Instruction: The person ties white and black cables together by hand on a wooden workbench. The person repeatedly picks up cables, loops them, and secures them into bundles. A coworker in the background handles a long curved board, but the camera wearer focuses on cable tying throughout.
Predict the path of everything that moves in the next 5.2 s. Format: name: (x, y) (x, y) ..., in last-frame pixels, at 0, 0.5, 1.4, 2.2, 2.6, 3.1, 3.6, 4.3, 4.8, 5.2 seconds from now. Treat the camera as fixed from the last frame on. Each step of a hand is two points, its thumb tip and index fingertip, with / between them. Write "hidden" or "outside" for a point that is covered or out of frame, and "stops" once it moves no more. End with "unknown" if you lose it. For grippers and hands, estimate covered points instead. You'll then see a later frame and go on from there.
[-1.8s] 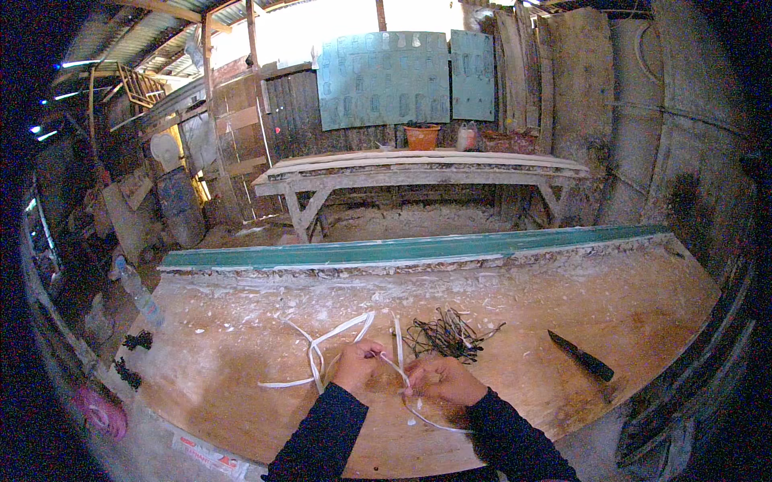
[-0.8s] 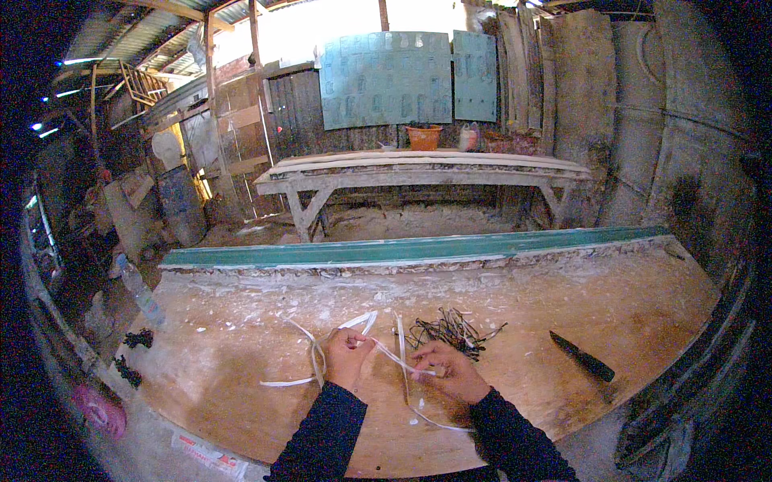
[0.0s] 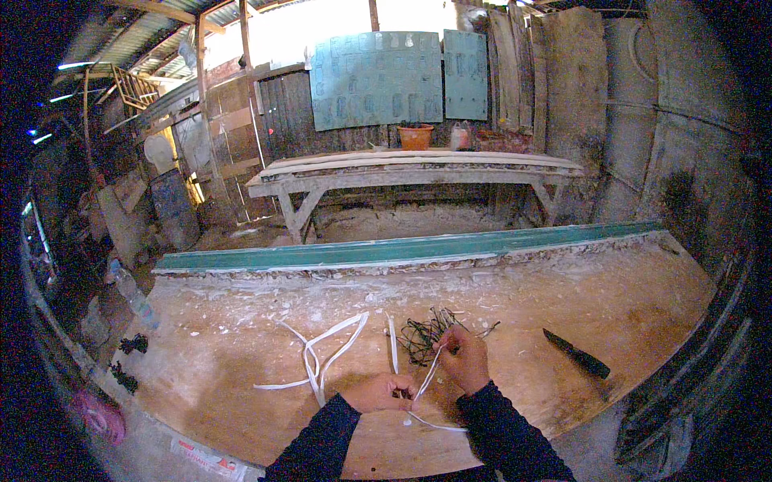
white flat cable strip: (428, 374) (396, 351) (430, 375) (378, 372) (388, 375) (423, 368) (435, 367) (395, 347) (383, 364) (396, 350)
left hand: (416, 409)/(412, 405) (372, 345)/(366, 350) (422, 409)/(420, 405) (367, 344)/(362, 348) (380, 352)/(378, 353) (420, 389)/(419, 388) (427, 405)/(427, 400) (363, 340)/(366, 344) (359, 338)/(357, 342) (361, 340)/(360, 335)
right hand: (442, 345)/(443, 343) (424, 360)/(423, 355) (437, 347)/(445, 341) (399, 399)/(392, 396) (402, 404)/(402, 398) (438, 351)/(446, 349) (440, 341)/(441, 335) (425, 357)/(429, 357) (406, 390)/(407, 390) (421, 368)/(422, 366)

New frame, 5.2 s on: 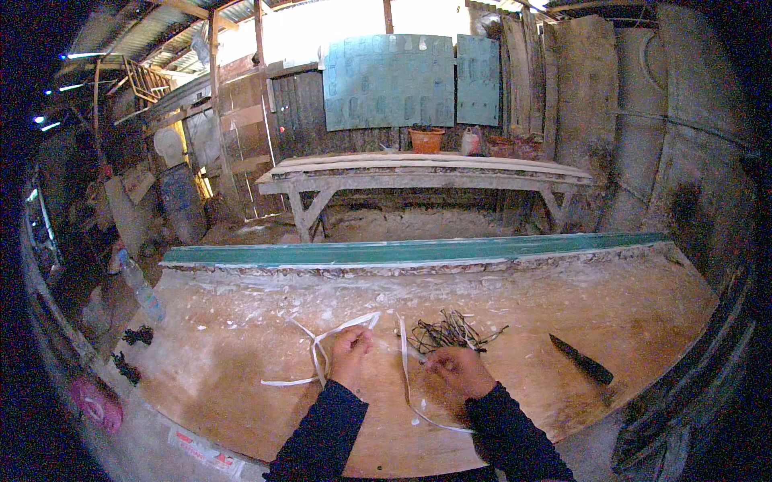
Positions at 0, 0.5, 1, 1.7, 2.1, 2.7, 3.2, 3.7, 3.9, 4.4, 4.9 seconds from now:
white flat cable strip: (407, 351) (465, 332) hidden hidden hidden hidden hidden hidden hidden hidden hidden
white flat cable strip: (409, 401) (409, 401) (411, 378) (415, 329) (420, 319) (424, 320) (409, 327) (417, 327) (417, 328) (426, 339) (447, 370)
left hand: (371, 339)/(370, 334) (395, 375)/(406, 370) (387, 349)/(390, 345) (352, 334)/(354, 326) (363, 337)/(365, 331) (408, 356)/(411, 356) (411, 363)/(413, 364) (412, 363)/(414, 364) (413, 364)/(414, 365) (417, 372)/(416, 375) (430, 399)/(429, 400)
right hand: (431, 368)/(431, 367) (461, 338)/(468, 333) (411, 388)/(415, 389) (484, 320)/(478, 334) (509, 311)/(498, 302) (427, 360)/(424, 360) (420, 366)/(422, 362) (419, 368)/(423, 365) (419, 369)/(423, 365) (439, 347)/(435, 346) (469, 330)/(456, 327)

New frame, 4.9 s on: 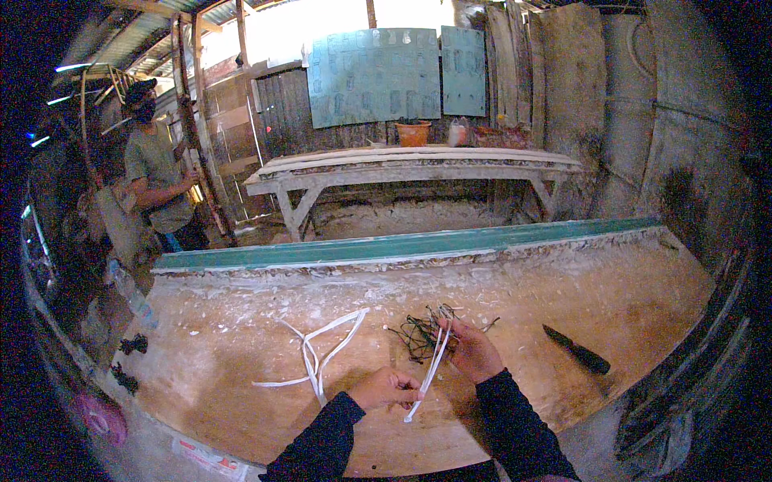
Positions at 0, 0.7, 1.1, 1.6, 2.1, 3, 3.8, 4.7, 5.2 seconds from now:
white flat cable strip: (432, 368) (385, 335) (378, 329) (369, 328) (376, 329) (389, 324) (430, 336) (408, 355) (408, 363)
left hand: (421, 395)/(422, 396) (390, 353)/(393, 354) (392, 351)/(395, 352) (392, 351)/(393, 351) (401, 356)/(398, 356) (400, 358)/(396, 352) (397, 363)/(393, 340) (401, 363)/(398, 352) (403, 366)/(401, 356)
right hand: (458, 325)/(445, 322) (407, 378)/(401, 365) (410, 362)/(412, 357) (414, 358)/(411, 352) (412, 360)/(409, 363) (415, 364)/(413, 358) (418, 371)/(408, 360) (409, 363)/(409, 358) (412, 358)/(410, 355)

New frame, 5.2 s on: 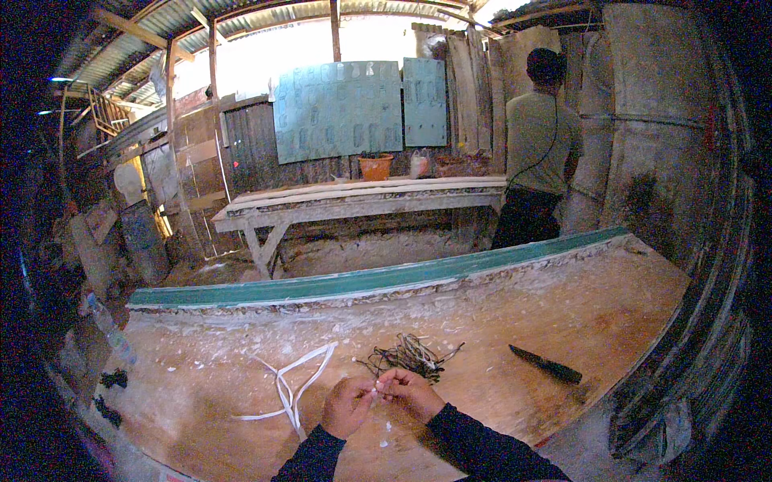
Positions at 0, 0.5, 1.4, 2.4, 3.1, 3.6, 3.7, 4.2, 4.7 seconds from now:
white flat cable strip: (378, 390) (374, 389) (374, 389) (376, 392) (380, 403) (379, 404) (380, 405) (379, 406) (382, 412)
left hand: (373, 394)/(370, 384) (375, 391)/(367, 385) (371, 394)/(360, 375) (374, 391)/(354, 370) (369, 388)/(366, 384) (370, 389)/(369, 382) (371, 390)/(370, 382) (372, 391)/(372, 386) (372, 398)/(373, 394)

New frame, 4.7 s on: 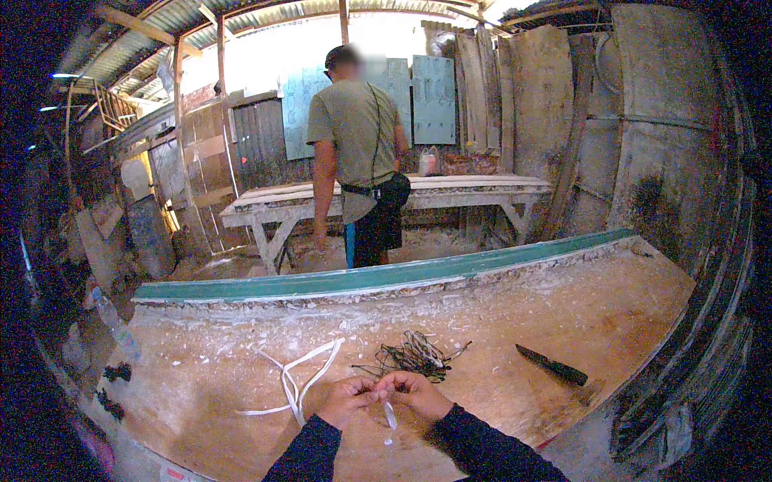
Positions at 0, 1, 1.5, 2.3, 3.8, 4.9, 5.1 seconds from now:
white flat cable strip: (388, 410) (410, 421) (394, 421) (414, 427) (396, 375) (388, 377) (376, 380)
left hand: (378, 395)/(379, 392) (369, 402)/(375, 403) (377, 389)/(379, 386) (375, 410)/(377, 416) (393, 398)/(382, 365) (363, 378)/(361, 383) (358, 376)/(357, 379)
right hand: (382, 396)/(378, 392) (391, 401)/(395, 396) (380, 394)/(378, 384) (380, 409)/(376, 405) (393, 378)/(391, 373) (419, 363)/(407, 367) (404, 377)/(397, 376)

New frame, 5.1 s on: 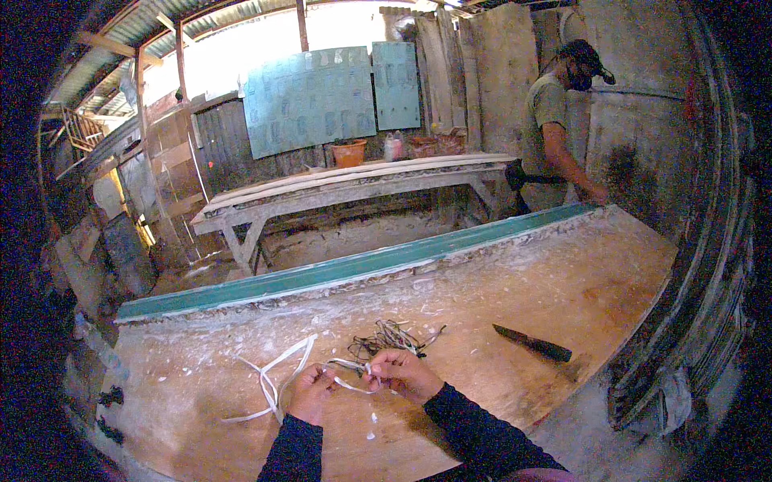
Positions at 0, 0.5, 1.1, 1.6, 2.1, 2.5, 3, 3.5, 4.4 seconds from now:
white flat cable strip: (350, 375) (347, 376) (359, 365) (320, 389) (329, 394) (340, 387) (373, 385) (334, 372) (350, 366)
left hand: (333, 371)/(332, 375) (324, 378)/(325, 382) (338, 383)/(333, 381) (306, 366)/(302, 366) (314, 368)/(311, 370) (325, 372)/(324, 371) (370, 415)/(370, 413) (309, 366)/(304, 368) (335, 390)/(330, 389)
right hand: (375, 369)/(369, 368) (367, 373)/(366, 369) (386, 354)/(378, 347) (351, 415)/(341, 413) (352, 418)/(343, 417) (354, 396)/(356, 396) (379, 356)/(376, 346) (361, 383)/(360, 375) (365, 375)/(371, 373)

